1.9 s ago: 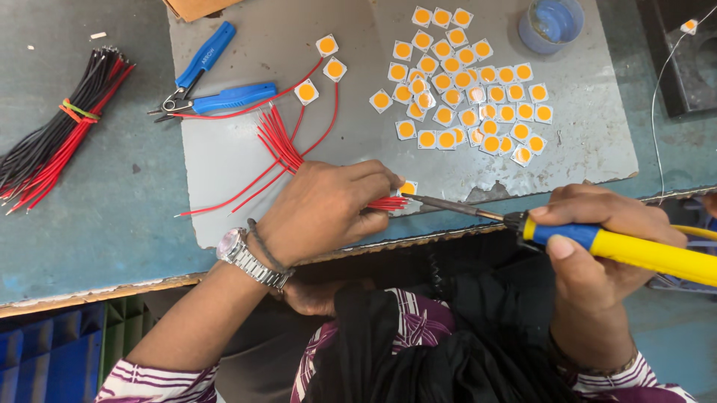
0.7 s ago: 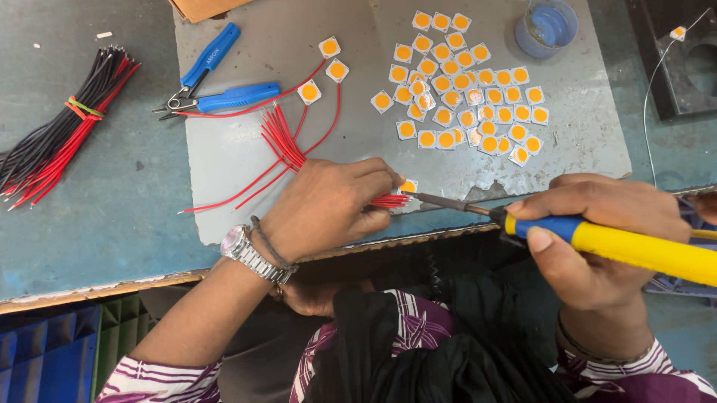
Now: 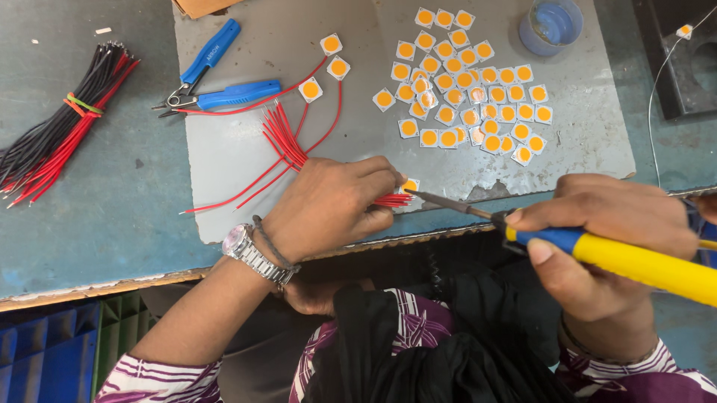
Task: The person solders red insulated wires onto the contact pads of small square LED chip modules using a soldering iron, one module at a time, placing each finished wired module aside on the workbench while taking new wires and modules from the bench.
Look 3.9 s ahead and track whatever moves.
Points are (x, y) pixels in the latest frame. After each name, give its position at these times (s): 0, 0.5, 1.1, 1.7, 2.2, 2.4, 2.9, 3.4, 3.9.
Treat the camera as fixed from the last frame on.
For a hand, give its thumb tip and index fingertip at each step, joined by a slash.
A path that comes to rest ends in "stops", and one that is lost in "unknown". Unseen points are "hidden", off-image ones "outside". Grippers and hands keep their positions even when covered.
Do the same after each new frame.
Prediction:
yellow and blue soldering iron: (571, 241) (565, 239) (572, 234) (562, 240) (572, 230) (570, 229) (572, 221) (566, 222) (577, 225)
right hand: (526, 238)/(525, 216) (522, 232)/(520, 210) (531, 231)/(528, 208) (517, 235)/(514, 212) (536, 226)/(530, 201) (533, 227)/(529, 200) (539, 223)/(536, 197) (530, 222)/(523, 194) (543, 219)/(537, 196)

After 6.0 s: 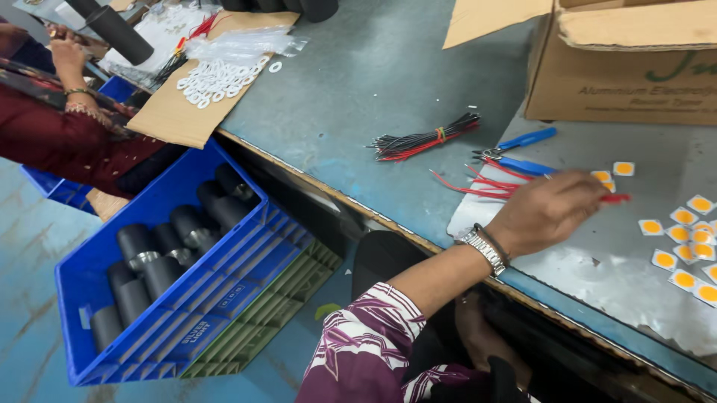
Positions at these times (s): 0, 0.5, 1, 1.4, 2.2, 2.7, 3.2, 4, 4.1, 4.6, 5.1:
yellow and blue soldering iron: hidden outside outside outside (710, 329) outside outside outside outside outside outside
loose bunch of red wires: (549, 195) (538, 206) (514, 220) (496, 225) (550, 248) (552, 262) (557, 262) (564, 264) stops
square white LED module with orange center: (683, 280) (683, 280) (683, 280) (683, 280) (662, 307) (649, 318) (644, 322) (648, 323) (649, 324) (648, 325) (643, 326)
left hand: (602, 209)/(606, 194) (588, 216)/(598, 199) (555, 246)/(545, 234) (530, 251)/(520, 247) (588, 299)/(592, 282) (586, 329)/(613, 311) (590, 325)/(626, 316) (598, 319)/(627, 317) stops

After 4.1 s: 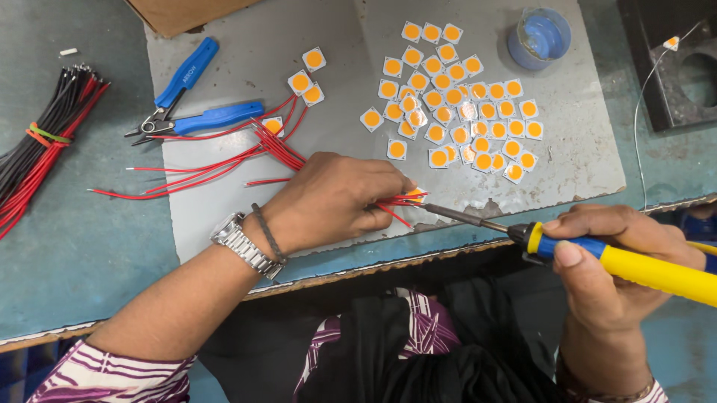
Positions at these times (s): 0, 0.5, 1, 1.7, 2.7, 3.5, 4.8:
yellow and blue soldering iron: (585, 250) (579, 246) (596, 244) (567, 249) (533, 197) (462, 150) (614, 252)
loose bunch of red wires: (332, 182) (331, 182) (331, 182) (332, 183) (273, 131) (311, 158) (323, 183)
square white LED module with orange center: (416, 195) (415, 194) (413, 196) (413, 196) (357, 84) (350, 75) (350, 75)
square white LED module with orange center: (397, 149) (397, 149) (397, 149) (397, 149) (397, 149) (409, 186) (409, 192)
left hand: (384, 212)/(402, 194) (383, 213)/(402, 194) (384, 215)/(401, 195) (385, 224)/(399, 198) (338, 124)/(330, 110) (369, 154)/(354, 153) (383, 210)/(395, 189)
right hand: (561, 244)/(564, 228) (552, 236)/(558, 224) (571, 238)/(573, 227) (534, 239)/(540, 223) (530, 227)/(526, 177) (415, 195)/(437, 157) (618, 255)/(616, 231)

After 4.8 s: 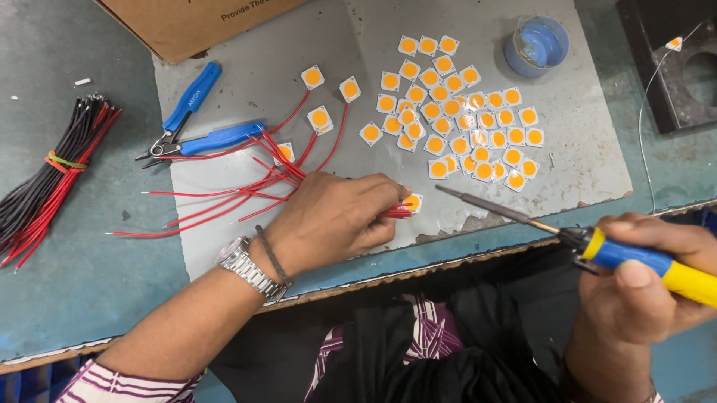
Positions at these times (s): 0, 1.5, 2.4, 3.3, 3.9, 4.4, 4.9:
yellow and blue soldering iron: (623, 257) outside (579, 243) (563, 250) (563, 242) (585, 235) (612, 295)
left hand: (387, 220)/(398, 199) (377, 229)/(367, 219) (388, 223)/(401, 197) (386, 220)/(397, 200) (387, 220)/(399, 199) (387, 220)/(399, 198) (386, 227)/(395, 205)
right hand: (627, 261)/(625, 236) outside (559, 241)/(556, 221) (534, 250)/(533, 227) (533, 244)/(531, 219) (560, 239)/(554, 213) (602, 302)/(616, 275)

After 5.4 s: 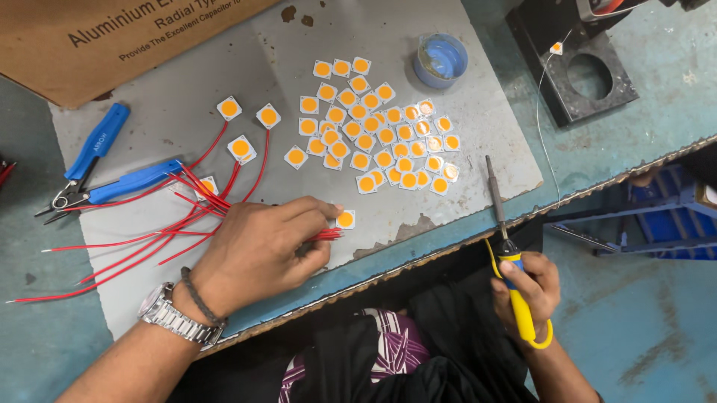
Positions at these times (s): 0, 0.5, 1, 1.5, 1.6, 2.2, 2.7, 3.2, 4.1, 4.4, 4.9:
yellow and blue soldering iron: (513, 275) (572, 264) (513, 234) (500, 231) (499, 231) (506, 230) (488, 238) (496, 242) (433, 169) (327, 142) (414, 173)
loose bunch of red wires: (255, 222) (264, 221) (278, 217) (278, 217) (278, 217) (277, 217) (277, 217) (276, 217) (156, 164) (164, 169) (269, 223)
square white LED module with orange center: (345, 219) (348, 218) (354, 213) (355, 214) (355, 214) (354, 214) (354, 214) (353, 215) (234, 119) (232, 101) (236, 104)
square white LED module with orange center: (296, 157) (296, 157) (296, 157) (296, 157) (296, 157) (296, 157) (296, 157) (296, 157) (296, 157) (292, 152) (364, 219)
left hand: (321, 241)/(324, 226) (328, 241)/(332, 221) (336, 239)/(336, 218) (336, 238)/(337, 216) (336, 238)/(337, 217) (334, 238)/(337, 217) (334, 239)/(337, 216) (333, 238)/(336, 217) (217, 142)/(200, 136) (213, 122)/(214, 124) (325, 215)/(324, 200)
right hand: (494, 280)/(509, 266) (571, 286)/(581, 245) (499, 236)/(491, 214) (480, 228)/(477, 209) (477, 227)/(474, 208) (482, 227)/(481, 213) (462, 237)/(463, 217) (467, 240)/(469, 218) (422, 199)/(416, 169) (346, 193)/(306, 161) (386, 216)/(391, 192)

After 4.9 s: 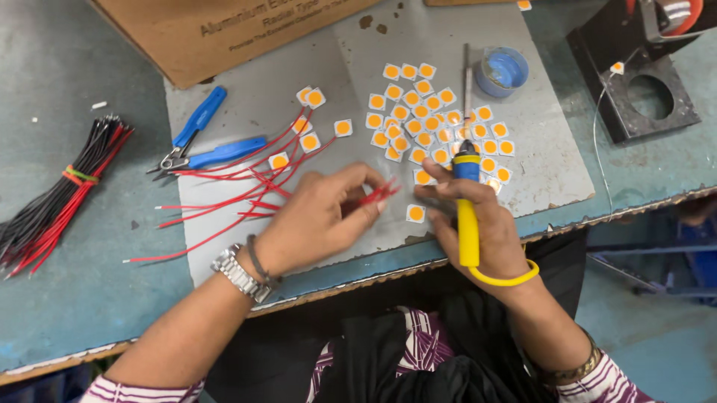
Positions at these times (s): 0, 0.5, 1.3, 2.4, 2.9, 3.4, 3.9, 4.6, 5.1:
yellow and blue soldering iron: (466, 177) (451, 191) (614, 261) (546, 263) (556, 254) (550, 232) (560, 219) (546, 232) (546, 232)
loose bunch of red wires: (327, 208) (332, 222) (337, 221) stops
left hand: (379, 207)/(378, 193) (382, 242)/(381, 229) (390, 248)/(393, 223) stops
right hand: (432, 216)/(443, 192) (416, 231)/(431, 202) (603, 263)/(602, 243) (520, 257)/(525, 236) (536, 251)/(535, 232) (531, 231)/(526, 215) (548, 223)/(542, 207) (528, 233)/(522, 214) (526, 232)/(521, 214)

